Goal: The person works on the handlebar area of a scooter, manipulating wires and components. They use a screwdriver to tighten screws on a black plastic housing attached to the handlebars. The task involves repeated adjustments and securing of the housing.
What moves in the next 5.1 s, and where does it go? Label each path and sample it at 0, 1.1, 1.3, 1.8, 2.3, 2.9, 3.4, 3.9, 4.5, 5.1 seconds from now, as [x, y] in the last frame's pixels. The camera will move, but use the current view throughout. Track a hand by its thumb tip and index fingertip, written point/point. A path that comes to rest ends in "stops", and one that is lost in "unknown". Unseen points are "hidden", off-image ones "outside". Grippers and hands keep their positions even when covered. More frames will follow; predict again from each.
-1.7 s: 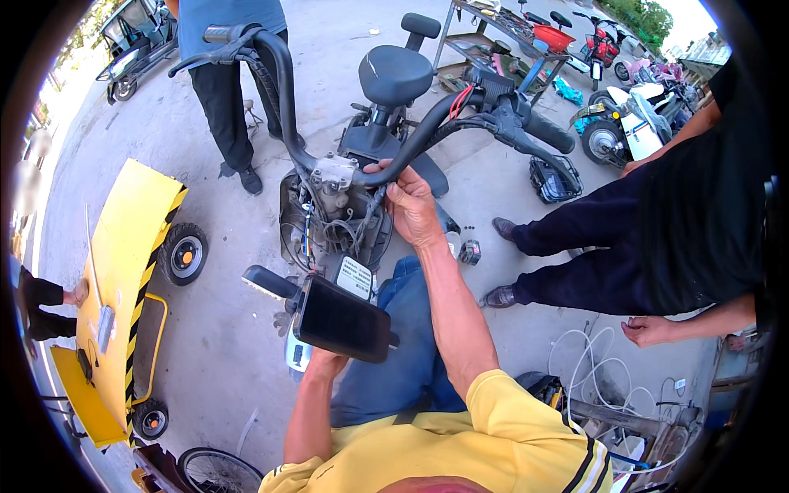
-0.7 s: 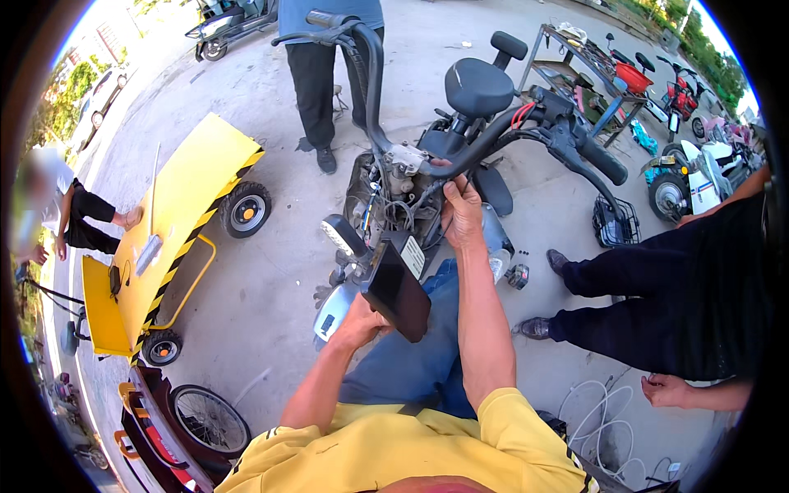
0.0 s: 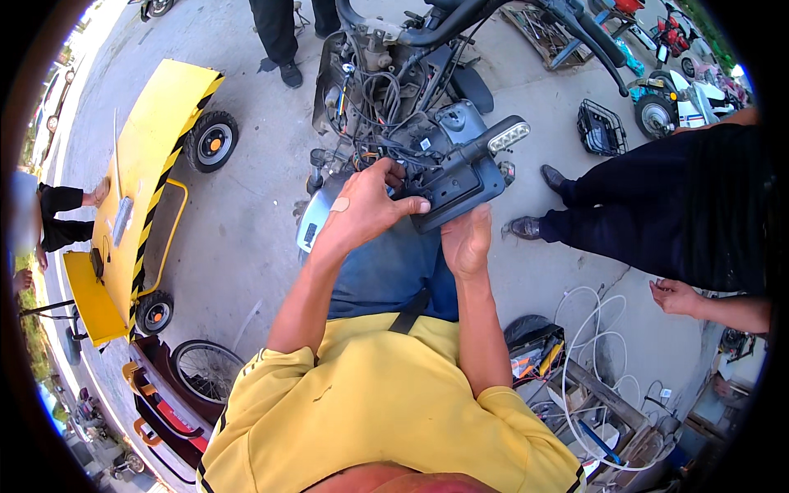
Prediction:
black display housing with turn signals: [451, 180] [444, 198] [447, 199] [438, 187] [432, 178] [416, 183] [370, 167] [362, 168] [421, 204] [432, 202]
long screwdriver with reddish-brown handle: hidden hidden hidden [451, 306] [451, 306] [451, 306] [451, 306] [458, 303] [545, 252] [424, 210]
left hand: [423, 209]/[398, 176] [391, 220]/[398, 194] [388, 219]/[398, 198] [407, 211]/[406, 169] [418, 203]/[413, 161] [406, 219]/[398, 167] [384, 219]/[354, 161] [375, 224]/[354, 163] [389, 228]/[404, 176] [414, 219]/[409, 170]
right hand: [492, 201]/[457, 170] [455, 208]/[491, 188] [458, 210]/[490, 187] [440, 219]/[480, 197] [478, 338]/[483, 336] [443, 308]/[439, 308] [459, 303]/[451, 302] [460, 300]/[455, 300] [562, 268]/[560, 263] [554, 192]/[511, 191]

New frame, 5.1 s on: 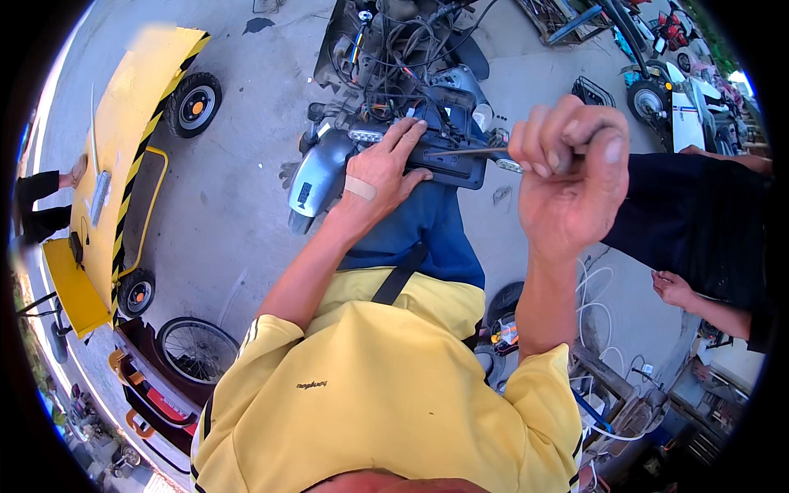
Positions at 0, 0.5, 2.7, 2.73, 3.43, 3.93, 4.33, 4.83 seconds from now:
black display housing with turn signals: [444, 158] [447, 155] [460, 161] [462, 160] [458, 162] [465, 166] [495, 187] [514, 191]
long screwdriver with reddish-brown handle: [496, 149] [468, 133] [494, 141] [494, 141] hidden hidden [500, 138] [496, 134]
left hand: [424, 176]/[421, 124] [427, 172]/[426, 126] [437, 177]/[436, 133] [438, 178]/[436, 134] [439, 176]/[436, 132] [437, 171]/[434, 131] [448, 149]/[457, 124] [467, 142]/[465, 128]
right hand: [615, 146]/[573, 141] [549, 86]/[518, 95] [509, 152]/[522, 137] [510, 151]/[522, 137] [486, 171]/[492, 149] [503, 157]/[514, 133] [501, 149]/[507, 131] [504, 127]/[508, 95]

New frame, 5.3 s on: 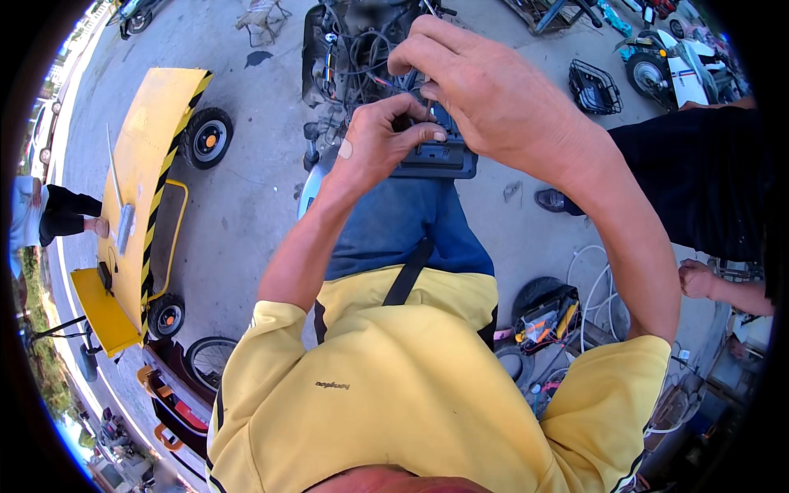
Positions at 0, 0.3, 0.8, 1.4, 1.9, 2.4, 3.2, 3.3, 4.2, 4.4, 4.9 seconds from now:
black display housing with turn signals: [438, 153] [427, 153] [420, 155] [427, 157] [433, 155] [438, 152] [437, 153] [438, 153] [450, 154] [441, 148] [445, 133]
long screwdriver with reddish-brown handle: [432, 106] [434, 111] [425, 109] [432, 97] [436, 112] [437, 97] [467, 96] [486, 94] [490, 114] stops
small black mounting clamp: [403, 123] [396, 145] [381, 203] [391, 208] stops
left hand: [429, 127]/[425, 117] [388, 141]/[398, 119] [389, 210]/[395, 190] [421, 154]/[425, 126] [438, 146]/[432, 126] [433, 142]/[427, 125] [414, 152]/[417, 134] [410, 162]/[416, 142] [413, 162]/[415, 149] [411, 163]/[412, 152] [411, 165]/[412, 155]
right hand: [429, 102]/[420, 71] [435, 87]/[416, 61] [419, 94]/[412, 55] [432, 109]/[412, 75] [425, 107]/[399, 63] [440, 96]/[419, 48] [477, 82]/[469, 46] [501, 80]/[495, 49] [495, 88]/[503, 61] [473, 95]/[478, 83] [509, 122]/[504, 149]

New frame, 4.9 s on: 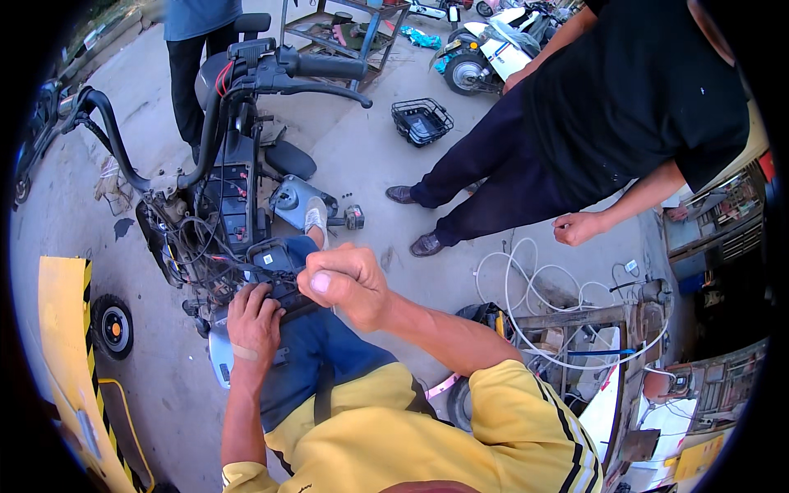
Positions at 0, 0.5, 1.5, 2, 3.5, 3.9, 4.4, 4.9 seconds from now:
black display housing with turn signals: [284, 286] [289, 287] [299, 288] [302, 286] [305, 288] [304, 281] [308, 277] [307, 273]
long screwdriver with reddish-brown handle: [293, 279] [295, 277] [299, 274] [302, 265] [306, 279] [314, 273] [313, 257] [303, 245]
left hand: [278, 313]/[273, 305] [282, 313]/[278, 306] [283, 316]/[278, 307] [285, 313]/[280, 304] [291, 313]/[285, 303] [291, 310]/[287, 299] [295, 305]/[291, 295] [293, 302]/[289, 293]
right hand: [315, 277]/[326, 294] [292, 314]/[298, 321] [308, 334]/[303, 333] [306, 316]/[301, 321] [357, 307]/[351, 282] [363, 314]/[348, 291] [355, 285]/[346, 265] [343, 279]/[337, 259]

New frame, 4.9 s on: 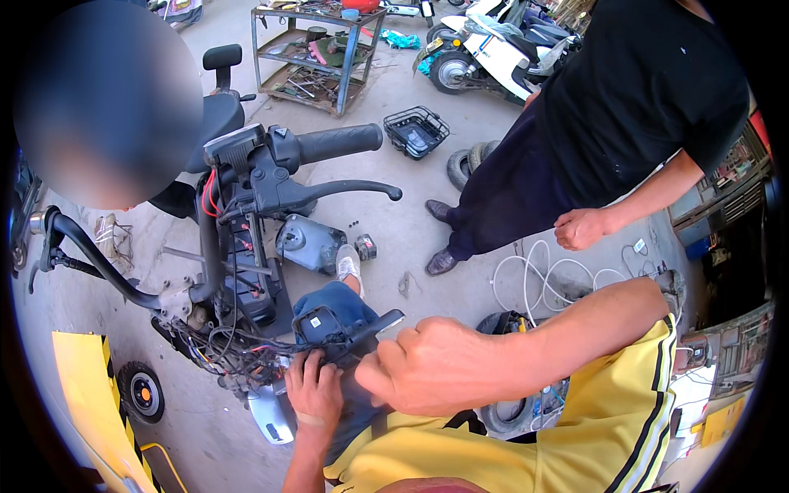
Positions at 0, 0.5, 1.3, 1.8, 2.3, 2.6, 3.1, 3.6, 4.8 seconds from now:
black display housing with turn signals: [345, 344] [339, 348] [339, 343] [340, 343] [328, 341] [327, 341] [344, 360] [342, 359] hidden
long screwdriver with reddish-brown handle: [357, 359] hidden hidden hidden hidden hidden [376, 380] [372, 391] hidden
left hand: [337, 373]/[332, 368] [336, 376]/[330, 372] [336, 375]/[332, 368] [334, 376]/[332, 369] [334, 373]/[330, 367] [333, 371]/[329, 366] [331, 376]/[322, 366] [324, 374]/[315, 355] [338, 375]/[323, 353]
right hand: [404, 382]/[398, 370] [402, 385]/[390, 370] [397, 394]/[380, 377] [387, 418]/[377, 406] [386, 408]/[379, 398] [382, 416]/[383, 401] [399, 389]/[400, 366] [394, 386]/[376, 384] [359, 397]/[356, 385]

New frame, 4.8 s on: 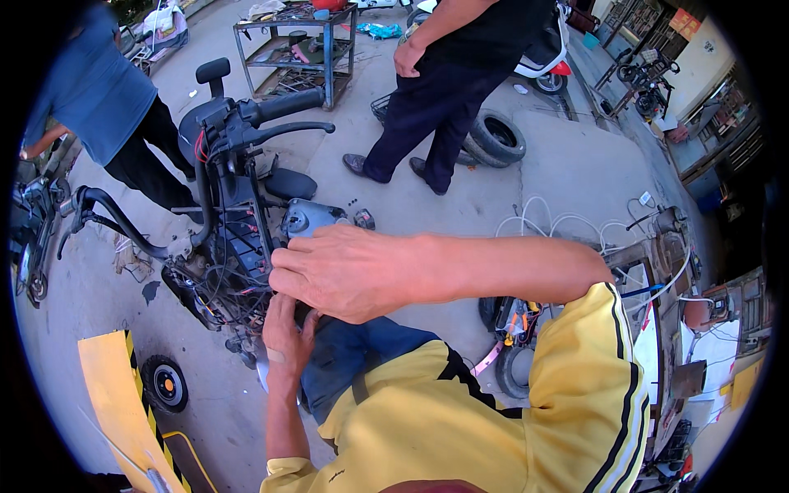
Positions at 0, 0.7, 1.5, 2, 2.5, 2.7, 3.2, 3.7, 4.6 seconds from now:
black display housing with turn signals: hidden [286, 279] [324, 303] stops
long screwdriver with reddish-brown handle: hidden hidden hidden [306, 295] [331, 264] [345, 259] [359, 241] [319, 259] [280, 300]
left hand: [318, 311]/[302, 288] [319, 297]/[316, 292] [324, 295]/[317, 292] [319, 300]/[312, 290] [323, 314]/[318, 302] [331, 308]/[325, 297] [315, 320]/[312, 312] [296, 320]/[291, 309] [318, 324]/[298, 300]
right hand: [310, 300]/[305, 284] [311, 305]/[300, 295] [320, 290]/[300, 275] [317, 283]/[293, 275] [341, 248]/[329, 236] [355, 248]/[346, 231] [370, 225]/[362, 206] [323, 245]/[311, 229] [278, 279]/[261, 276]

